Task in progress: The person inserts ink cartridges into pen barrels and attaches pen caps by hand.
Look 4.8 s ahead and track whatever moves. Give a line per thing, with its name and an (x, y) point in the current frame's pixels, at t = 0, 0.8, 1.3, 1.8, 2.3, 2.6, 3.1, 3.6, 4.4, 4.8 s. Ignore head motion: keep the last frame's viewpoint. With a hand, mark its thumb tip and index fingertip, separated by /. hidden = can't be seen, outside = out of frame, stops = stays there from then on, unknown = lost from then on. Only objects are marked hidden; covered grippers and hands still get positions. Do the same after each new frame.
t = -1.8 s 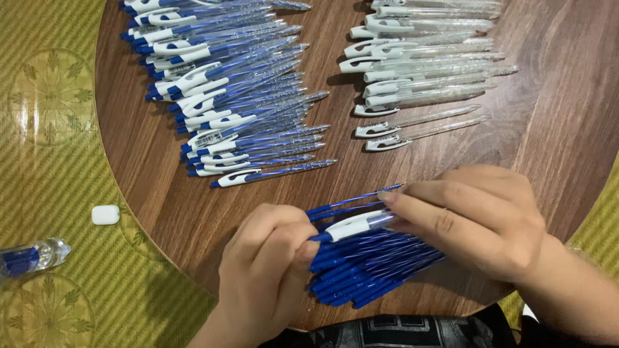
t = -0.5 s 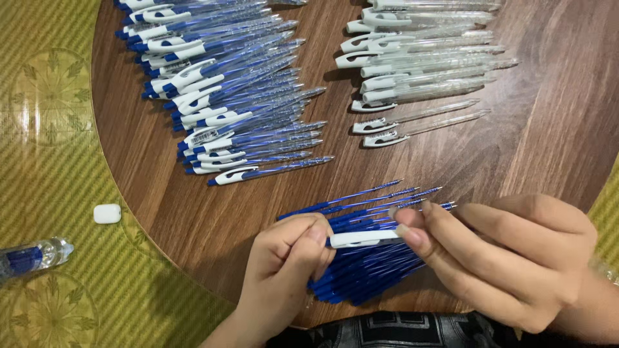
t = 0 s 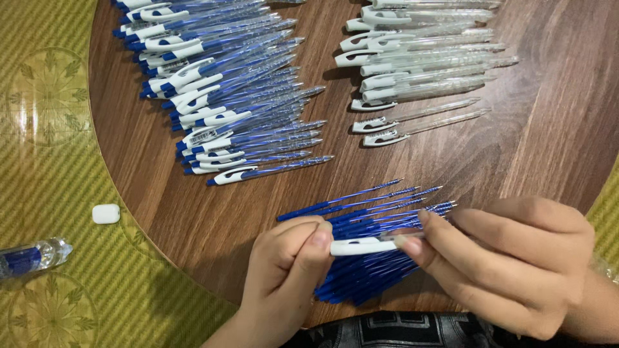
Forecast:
clear pen with white clip and blue refill: (401, 242) (215, 88) (217, 88) (217, 88) (217, 88) (217, 88) hidden hidden hidden hidden
clear pen barrel with white clip: (426, 128) (437, 122) (455, 167) (436, 176) (383, 211) (373, 208) (215, 75) (221, 63) stops
clear pen barrel with white clip: (416, 114) (416, 114) (416, 114) (416, 114) (416, 114) (416, 114) (408, 109) (474, 160) (387, 209) (370, 198)
blue ink refill: (340, 198) (340, 198) (340, 198) (333, 204) (362, 219) (361, 210) (214, 75) hidden hidden hidden
blue ink refill: hidden (350, 207) (350, 207) (350, 207) (350, 207) (350, 207) (350, 207) (350, 207) (374, 211) (366, 199)
left hand: (325, 226)/(316, 281) (136, 112)/(161, 142) (237, 208)/(238, 194) (277, 219)/(274, 215) (304, 227)/(304, 229) (285, 210)/(290, 218) (136, 92)/(143, 110) (278, 219)/(281, 202) (300, 221)/(303, 220) (290, 195)/(295, 215)
right hand: (417, 241)/(416, 246) (446, 126)/(447, 125) (479, 169)/(446, 152) (450, 184)/(420, 167) (391, 220)/(368, 200) (386, 214)/(370, 177) (430, 141)/(424, 108) (507, 156)/(471, 146) (412, 208)/(386, 190) (386, 204)/(368, 177)

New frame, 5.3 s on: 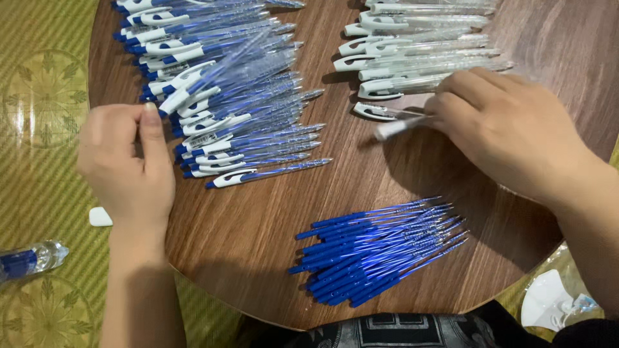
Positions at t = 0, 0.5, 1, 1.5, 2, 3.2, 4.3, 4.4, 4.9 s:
clear pen barrel with white clip: (433, 118) (502, 176) (446, 172) (394, 174) (370, 183) (248, 96) stops
clear pen barrel with white clip: (411, 116) (416, 116) (416, 116) (416, 116) (416, 116) (416, 129) (450, 130) (433, 135) (368, 200)
blue ink refill: (358, 219) (358, 219) (350, 212) (328, 201) (338, 193) (248, 95) stops
blue ink refill: hidden hidden hidden (339, 185) (339, 185) (339, 185) (338, 186) (336, 187) (355, 205)
left hand: (146, 110)/(150, 121) (184, 160)/(177, 141) (302, 218)/(302, 209) (277, 231)/(280, 214) (272, 215)/(279, 201) (185, 128)/(185, 138) (284, 219)/(286, 209) (283, 215)/(284, 210) (302, 225)/(298, 217)
right hand: (430, 120)/(446, 110) (525, 178)/(491, 168) (462, 173)/(433, 159) (405, 178)/(391, 165) (372, 193)/(359, 176) (367, 106)/(361, 39) (487, 130)/(455, 120) (469, 137)/(443, 126) (379, 190)/(368, 178)

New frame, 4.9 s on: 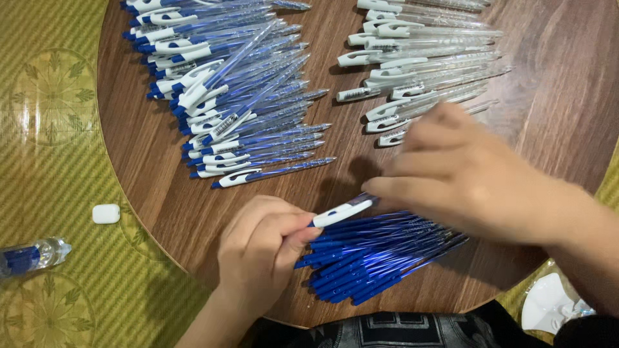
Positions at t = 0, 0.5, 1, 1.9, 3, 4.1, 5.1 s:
clear pen barrel with white clip: (373, 199) (373, 190) (310, 143) (270, 131) stops
clear pen barrel with white clip: (435, 124) (435, 124) (435, 124) (438, 128) (389, 188) (239, 60) (239, 60)
clear pen barrel with white clip: (426, 109) (426, 109) (426, 109) (426, 109) (426, 109) (478, 142) (387, 201)
blue ink refill: (360, 204) (367, 192) (310, 143) (270, 131) stops
blue ink refill: (352, 198) (352, 198) (352, 198) (352, 198) (352, 205) (239, 60) (239, 60)
left hand: (308, 224)/(303, 216) (311, 212)/(304, 227) (236, 179)/(233, 187) (197, 153)/(198, 167) (312, 227)/(304, 222) (192, 152)/(190, 133) (318, 207)/(315, 210)
right hand: (385, 189)/(374, 177) (378, 188)/(386, 184) (409, 146)/(394, 88) (420, 144)/(417, 123) (378, 203)/(366, 186) (484, 142)/(473, 136) (400, 198)/(374, 181)

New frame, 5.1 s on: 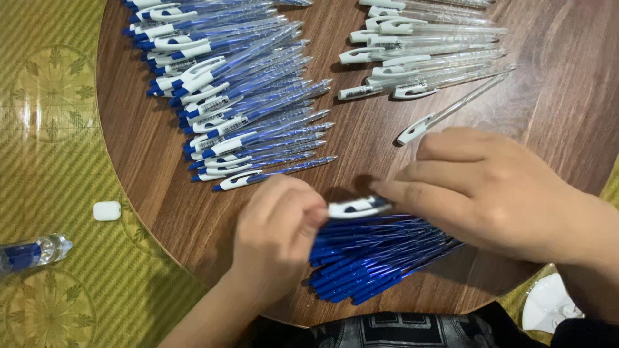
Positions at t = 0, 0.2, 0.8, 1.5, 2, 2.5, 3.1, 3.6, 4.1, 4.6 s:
clear pen barrel with white clip: (392, 202) (359, 185) (272, 130) stops
clear pen barrel with white clip: (453, 108) (453, 108) (504, 179) (535, 197) (546, 194) (520, 194) (491, 196) (416, 183) (362, 203) (342, 185)
blue ink refill: (381, 204) (357, 185) (272, 130) stops
blue ink refill: hidden hidden hidden hidden hidden hidden (365, 194) (365, 191) (357, 205) (338, 186)
bunch of blue ink refills: (375, 256) (375, 256) (375, 256) (378, 222) (381, 224) (382, 227) (376, 233) stops
left hand: (320, 207)/(317, 210) (271, 181)/(279, 194) (220, 197)/(220, 186) (414, 272)/(411, 196) (407, 274)/(423, 211) (343, 219)/(336, 172) (298, 223)/(298, 190) (296, 226)/(302, 191) (294, 224)/(301, 236) (263, 204)/(272, 208)
right hand: (405, 199)/(378, 181) (387, 175)/(374, 151) (508, 189)/(486, 167) (529, 210)/(521, 186) (538, 205)/(532, 180) (517, 201)/(507, 180) (485, 204)/(471, 184) (417, 187)/(402, 170) (370, 208)/(350, 192) (393, 189)/(371, 166)

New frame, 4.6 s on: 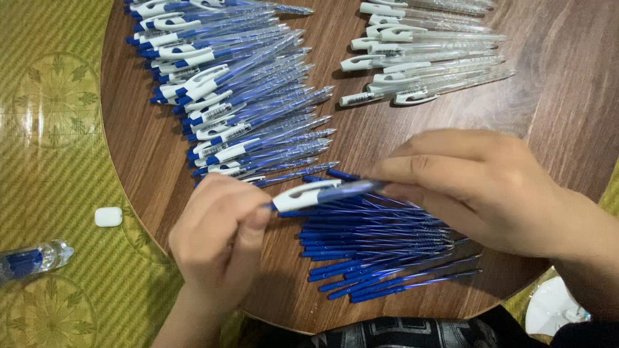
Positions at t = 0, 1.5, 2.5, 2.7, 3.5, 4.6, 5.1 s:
clear pen barrel with white clip: (340, 190) (274, 134) stops
clear pen barrel with white clip: (455, 87) (521, 184) (514, 180) (510, 181) (513, 213) (458, 211) (385, 255)
blue ink refill: (337, 191) (274, 134) stops
blue ink refill: hidden hidden hidden hidden (381, 215) (352, 225) (377, 257)
left hand: (263, 210)/(271, 213) (261, 181)/(263, 162) (308, 206)/(313, 169) (308, 207)/(309, 185) (283, 223)/(287, 206) (282, 238)/(284, 226) (322, 270)/(316, 257)
right hand: (391, 194)/(369, 171) (512, 189)/(491, 168) (504, 185)/(480, 162) (500, 187)/(476, 164) (509, 218)/(480, 197) (457, 208)/(421, 199) (393, 266)/(371, 237)

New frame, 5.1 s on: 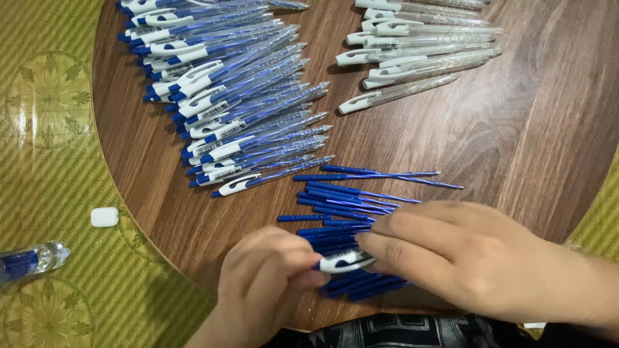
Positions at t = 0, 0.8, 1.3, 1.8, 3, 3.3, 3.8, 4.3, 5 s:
clear pen barrel with white clip: (383, 252) (200, 25) (214, 48) hidden hidden hidden hidden hidden hidden
clear pen barrel with white clip: (399, 93) (397, 86) (402, 95) (447, 151) (473, 206) (465, 201) (465, 202) (423, 220) (261, 95)
blue ink refill: (375, 254) (200, 25) (214, 48) hidden hidden hidden hidden hidden hidden
blue ink refill: hidden hidden hidden hidden (353, 200) (338, 200) (347, 205) (412, 222) (261, 95)
left hand: (320, 268)/(313, 255) (128, 54)/(136, 81) (144, 67)/(136, 64) (291, 225)/(288, 206) (285, 201)/(284, 193) (275, 204)/(270, 200) (284, 208)/(280, 201) (368, 248)/(356, 229) (195, 109)/(191, 116)
right hand: (391, 264)/(369, 235) (391, 110)/(385, 92) (414, 109)/(403, 101) (447, 154)/(426, 136) (467, 214)/(445, 188) (458, 209)/(437, 183) (460, 212)/(437, 186) (421, 230)/(407, 201) (428, 83)/(427, 72)

